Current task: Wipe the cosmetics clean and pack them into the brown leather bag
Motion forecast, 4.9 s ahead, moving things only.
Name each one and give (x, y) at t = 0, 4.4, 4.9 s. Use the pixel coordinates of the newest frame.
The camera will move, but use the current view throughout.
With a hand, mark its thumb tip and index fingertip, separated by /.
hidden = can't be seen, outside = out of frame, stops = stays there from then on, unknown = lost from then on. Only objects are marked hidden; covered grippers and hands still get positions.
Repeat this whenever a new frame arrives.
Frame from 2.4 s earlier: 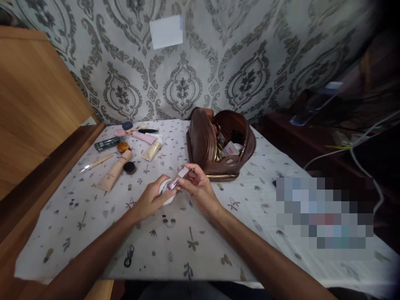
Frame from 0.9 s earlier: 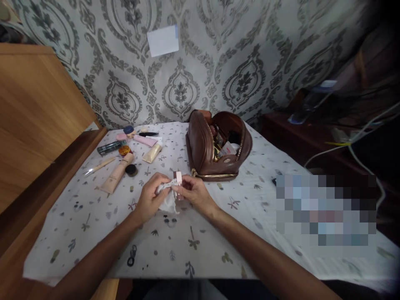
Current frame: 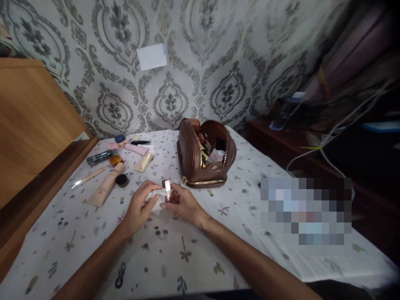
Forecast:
right hand: (160, 207)/(167, 198) (198, 124)/(195, 126) (198, 125)/(195, 126)

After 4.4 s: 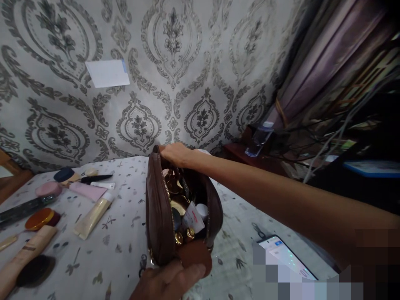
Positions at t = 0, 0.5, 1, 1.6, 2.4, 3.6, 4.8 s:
white wipe: hidden hidden outside outside (61, 221) outside hidden
pink tube: (88, 191) (88, 191) (88, 191) (88, 191) (89, 192) (94, 270) outside
right hand: (167, 158)/(164, 159) (168, 158)/(164, 159) (173, 155)/(174, 155) (153, 210)/(153, 216) outside outside outside/(89, 298)

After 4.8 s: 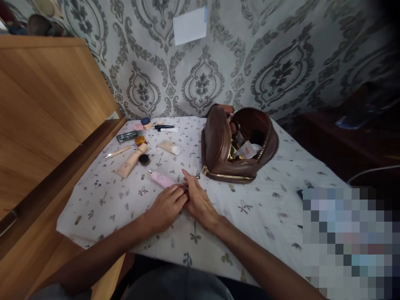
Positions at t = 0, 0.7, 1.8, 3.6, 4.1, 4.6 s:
white wipe: hidden (175, 185) (180, 191) hidden (166, 155) (191, 172)
pink tube: (162, 179) hidden (179, 172) (189, 173) (211, 164) (233, 163)
left hand: (183, 201)/(190, 199) (171, 184)/(181, 178) (175, 191)/(186, 187) unknown
right hand: (183, 195)/(181, 169) (182, 186)/(179, 188) (182, 193)/(179, 179) (211, 170)/(198, 169) (249, 163)/(223, 167) (272, 166)/(252, 158)

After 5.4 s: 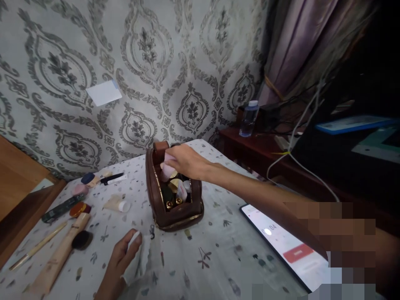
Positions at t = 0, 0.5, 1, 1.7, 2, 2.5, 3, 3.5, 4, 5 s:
white wipe: (133, 258) (140, 255) (146, 252) (146, 253) (144, 256) (127, 278) (45, 223) (52, 210) outside outside
pink tube: (168, 166) (165, 165) (162, 165) (162, 163) (162, 160) stops
dark green bottle: (61, 209) (61, 209) (61, 209) (61, 209) (61, 209) (61, 209) (61, 209) (58, 204) (110, 288) (96, 290)

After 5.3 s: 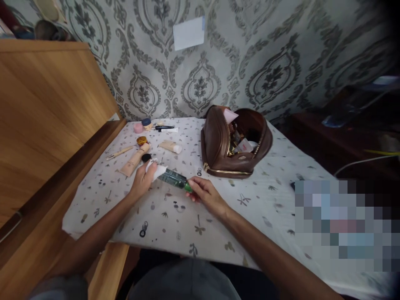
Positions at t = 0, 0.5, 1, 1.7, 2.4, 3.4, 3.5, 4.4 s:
white wipe: (156, 170) (155, 159) (188, 173) (175, 158) (223, 142) (185, 156) (184, 156) (186, 159)
dark green bottle: (173, 178) (172, 170) (180, 156) (190, 156) (257, 111) (258, 108) (251, 113) (233, 128)
left hand: (155, 163)/(157, 170) (158, 149)/(159, 157) (201, 173)/(198, 175) (176, 137)/(180, 141) (241, 107)/(237, 128) (196, 149)/(187, 156) stops
right hand: (187, 181)/(188, 190) (187, 183)/(188, 183) (198, 175)/(195, 181) (206, 170)/(204, 172) (334, 67)/(311, 65) (274, 89)/(265, 86) (262, 97)/(254, 94) (238, 110)/(235, 112)

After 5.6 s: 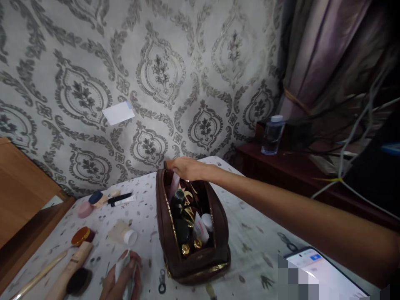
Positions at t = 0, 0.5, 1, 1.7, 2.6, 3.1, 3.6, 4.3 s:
white wipe: hidden (124, 276) (124, 277) (125, 275) (122, 280) (124, 285) (45, 260) outside
pink tube: (174, 182) (175, 184) (175, 184) (176, 182) (174, 183) (166, 190) (154, 201) (154, 201)
long thin makeup brush: (36, 277) (36, 277) (36, 277) (36, 277) (36, 277) (36, 277) (36, 277) (85, 270)
right hand: (176, 172)/(176, 177) (175, 176)/(174, 179) (178, 189)/(175, 183) (177, 182)/(174, 180) (174, 185)/(171, 183) (120, 222)/(140, 232) outside outside

